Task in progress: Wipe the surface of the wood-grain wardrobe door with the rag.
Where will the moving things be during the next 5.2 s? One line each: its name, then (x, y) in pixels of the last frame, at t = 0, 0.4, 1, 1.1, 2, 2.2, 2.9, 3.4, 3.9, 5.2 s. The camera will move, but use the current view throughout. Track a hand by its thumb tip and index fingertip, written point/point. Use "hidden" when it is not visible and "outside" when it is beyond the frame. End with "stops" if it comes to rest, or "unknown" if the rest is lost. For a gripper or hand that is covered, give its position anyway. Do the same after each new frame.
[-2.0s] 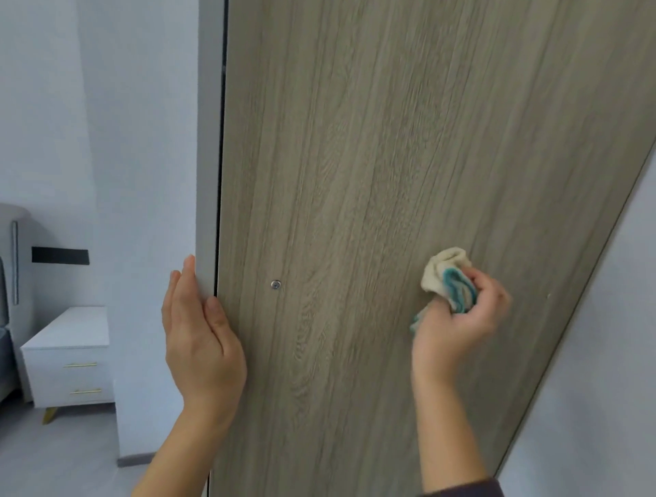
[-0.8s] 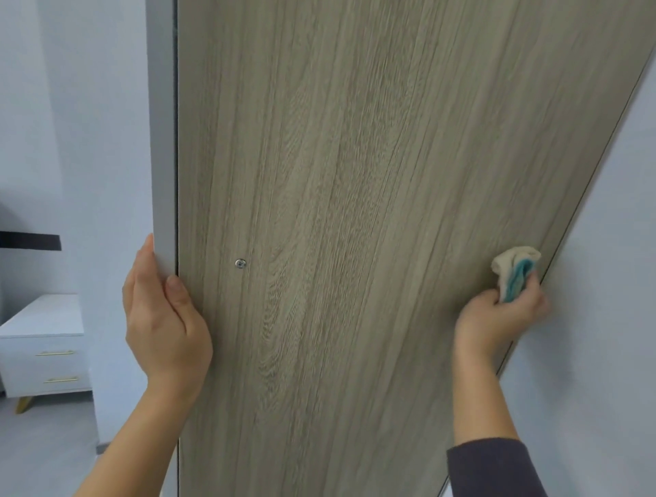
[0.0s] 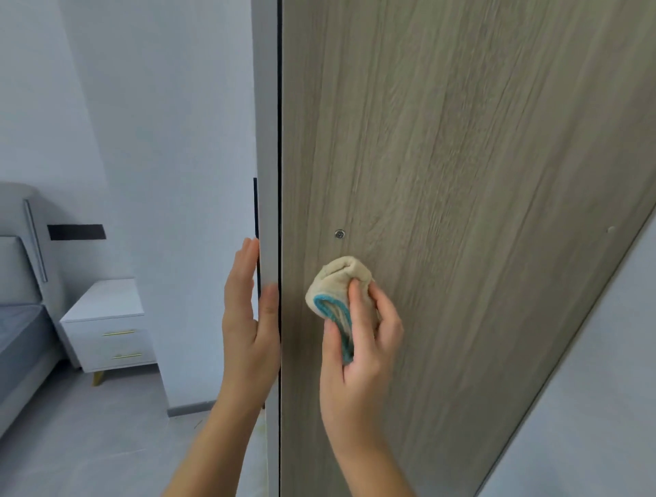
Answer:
beige rag with teal trim: (336, 291) (301, 314) (338, 338) (378, 343) (501, 313) (557, 300) (497, 319) (301, 342) (317, 365) (561, 343)
left hand: (268, 282)/(251, 239) (267, 321)/(255, 278) (273, 333)/(255, 292) (273, 332)/(253, 293) (265, 337)/(242, 305) (266, 336)/(242, 303) (271, 335)/(259, 302) (267, 337)/(257, 299) (270, 369)/(258, 332) (262, 373)/(251, 343)
right hand: (332, 319)/(357, 281) (320, 334)/(313, 304) (356, 360)/(348, 332) (383, 364)/(384, 334) (500, 335)/(510, 304) (552, 316)/(576, 292) (488, 333)/(511, 311) (312, 357)/(307, 331) (333, 379)/(324, 361) (572, 356)/(574, 340)

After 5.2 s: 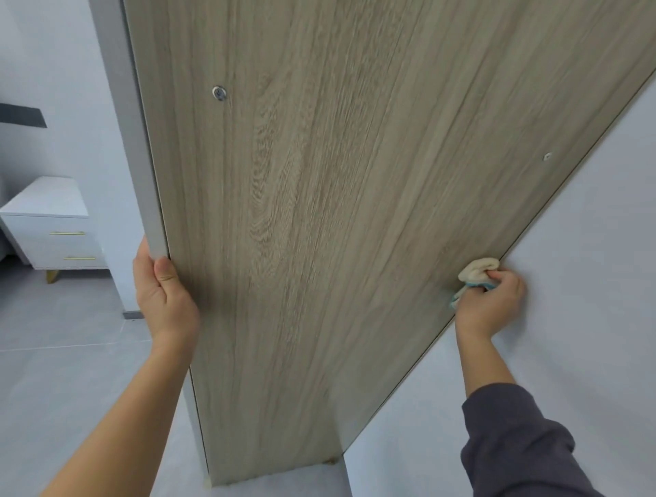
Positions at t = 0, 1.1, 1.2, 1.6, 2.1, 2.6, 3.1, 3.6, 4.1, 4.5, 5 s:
beige rag with teal trim: (477, 276) (208, 285) (190, 287) (249, 295) (392, 293) (460, 295) (374, 313) (221, 317) (188, 329) (307, 316) (406, 304)
left hand: (157, 261)/(152, 232) (171, 259)/(166, 231) (171, 260)/(165, 230) (168, 280)/(170, 256) (167, 283)/(169, 260) (165, 282)/(172, 261) (174, 287)/(178, 268) (176, 289)/(173, 259) (157, 302)/(159, 270) (180, 323)/(165, 289) (179, 331)/(159, 302)
right hand: (483, 287)/(489, 274) (215, 303)/(212, 289) (193, 305)/(189, 291) (257, 314)/(252, 298) (396, 311)/(398, 294) (460, 304)/(464, 292) (374, 328)/(380, 314) (225, 335)/(223, 322) (196, 342)/(193, 324) (308, 320)/(312, 311) (399, 313)/(413, 299)

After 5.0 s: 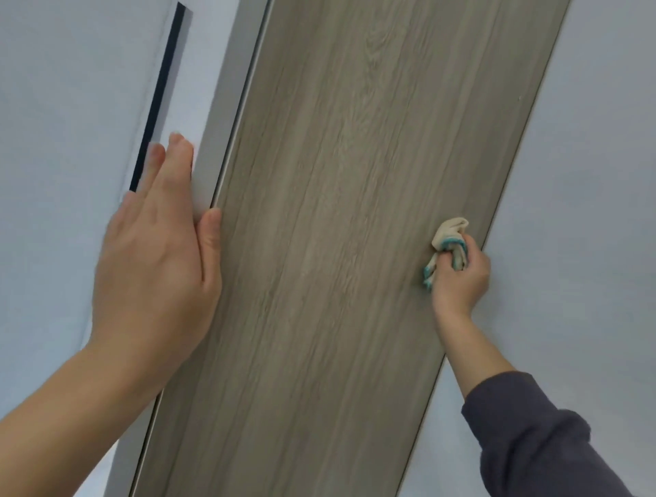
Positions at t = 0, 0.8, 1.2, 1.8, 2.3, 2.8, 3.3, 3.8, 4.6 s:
beige rag with teal trim: (449, 243) (460, 265) (335, 259) (308, 298) (454, 317) (433, 328) (337, 332) (176, 390) (435, 345)
left hand: (203, 208)/(178, 138) (206, 208)/(185, 140) (201, 209)/(193, 138) (180, 271)/(165, 192) (187, 276)/(165, 198) (189, 274)/(169, 199) (187, 273)/(170, 198) (183, 271)/(181, 202) (172, 321)/(150, 253)
right hand: (445, 256)/(454, 234) (453, 277)/(454, 265) (333, 279)/(351, 247) (327, 317)/(326, 285) (451, 326)/(464, 308) (431, 338)/(441, 327) (339, 349)/(345, 329) (207, 399)/(182, 376) (437, 362)/(441, 351)

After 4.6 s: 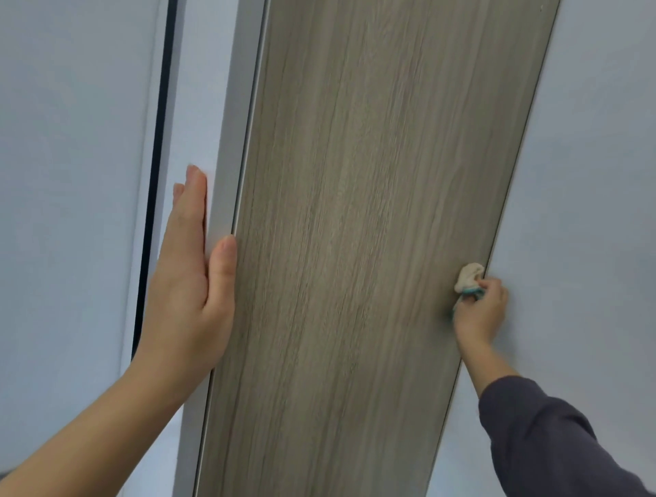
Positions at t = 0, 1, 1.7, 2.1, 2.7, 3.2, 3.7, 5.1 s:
beige rag with teal trim: (469, 282) (379, 323) (279, 392) (452, 331) (454, 347) (289, 411) (244, 458) (407, 421)
left hand: (224, 236)/(195, 169) (226, 237)/(194, 177) (223, 300)/(188, 240) (222, 313)/(188, 250) (220, 316)/(187, 255) (218, 312)/(190, 258) (212, 349)/(185, 292) (204, 404)/(174, 352)
right hand: (473, 298)/(476, 287) (379, 338)/(381, 323) (298, 386)/(289, 382) (450, 347)/(456, 335) (449, 366)/(456, 348) (298, 429)/(293, 410) (261, 475)/(251, 457) (401, 426)/(411, 406)

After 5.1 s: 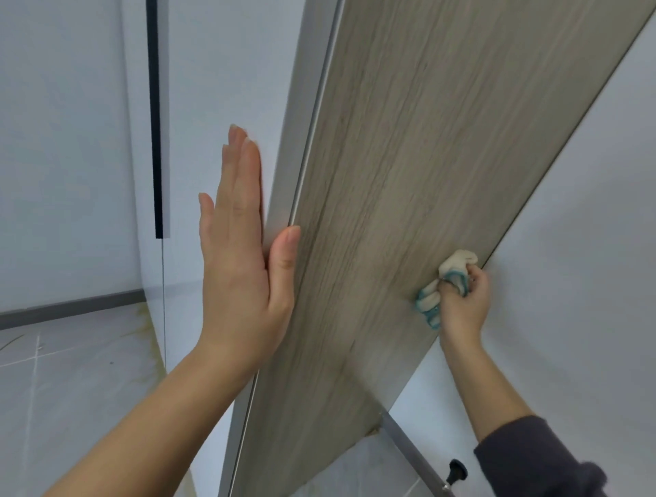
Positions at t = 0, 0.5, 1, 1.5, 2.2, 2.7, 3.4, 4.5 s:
beige rag with teal trim: (450, 279) (310, 322) (366, 319) (321, 349) (474, 275) (471, 266) (314, 369) (345, 447)
left hand: (279, 215)/(240, 145) (280, 217)/(241, 154) (279, 214)/(236, 156) (276, 215)/(235, 157) (275, 216)/(232, 158) (275, 218)/(233, 154) (277, 234)/(237, 170) (335, 474)/(330, 464)
right hand: (443, 283)/(456, 266) (308, 346)/(320, 305) (371, 336)/(378, 306) (331, 361)/(335, 330) (468, 285)/(479, 272) (466, 275)/(476, 259) (312, 377)/(316, 352) (356, 445)/(352, 431)

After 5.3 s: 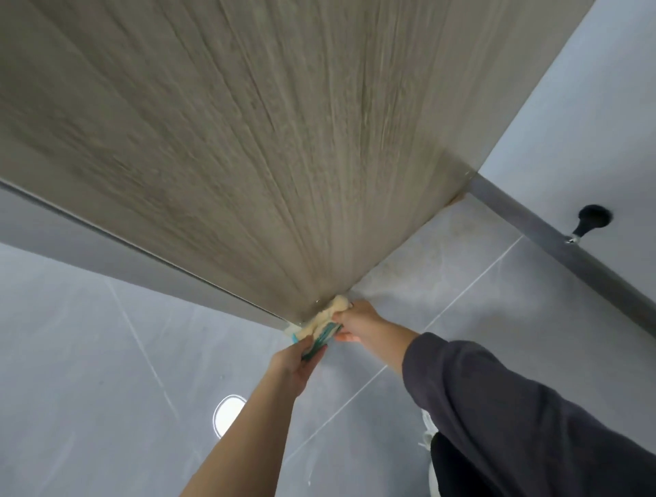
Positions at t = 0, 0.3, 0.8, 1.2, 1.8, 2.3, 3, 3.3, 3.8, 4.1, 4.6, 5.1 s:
beige rag with teal trim: (323, 322) (321, 317) (320, 307) (303, 289) (250, 69) (360, 279) (349, 293) (349, 287) (344, 229) outside (402, 261) (380, 270)
left hand: (317, 339)/(320, 341) (314, 329)/(313, 331) (301, 324)/(307, 325) (272, 312)/(281, 311) (123, 221)/(164, 171) (345, 297)/(348, 294) (342, 304)/(341, 307) (336, 303)/(336, 302) (307, 258)/(318, 247) (212, 73)/(257, 54) (381, 279)/(383, 279) (370, 282)/(372, 289)
right hand: (330, 317)/(337, 312) (332, 313)/(338, 307) (329, 298)/(333, 290) (323, 273)/(324, 262) (355, 18)/outside (377, 267)/(373, 263) (363, 283)/(365, 279) (364, 276)/(365, 272) (372, 204)/(372, 201) outside (424, 250)/(420, 243) (391, 264)/(395, 259)

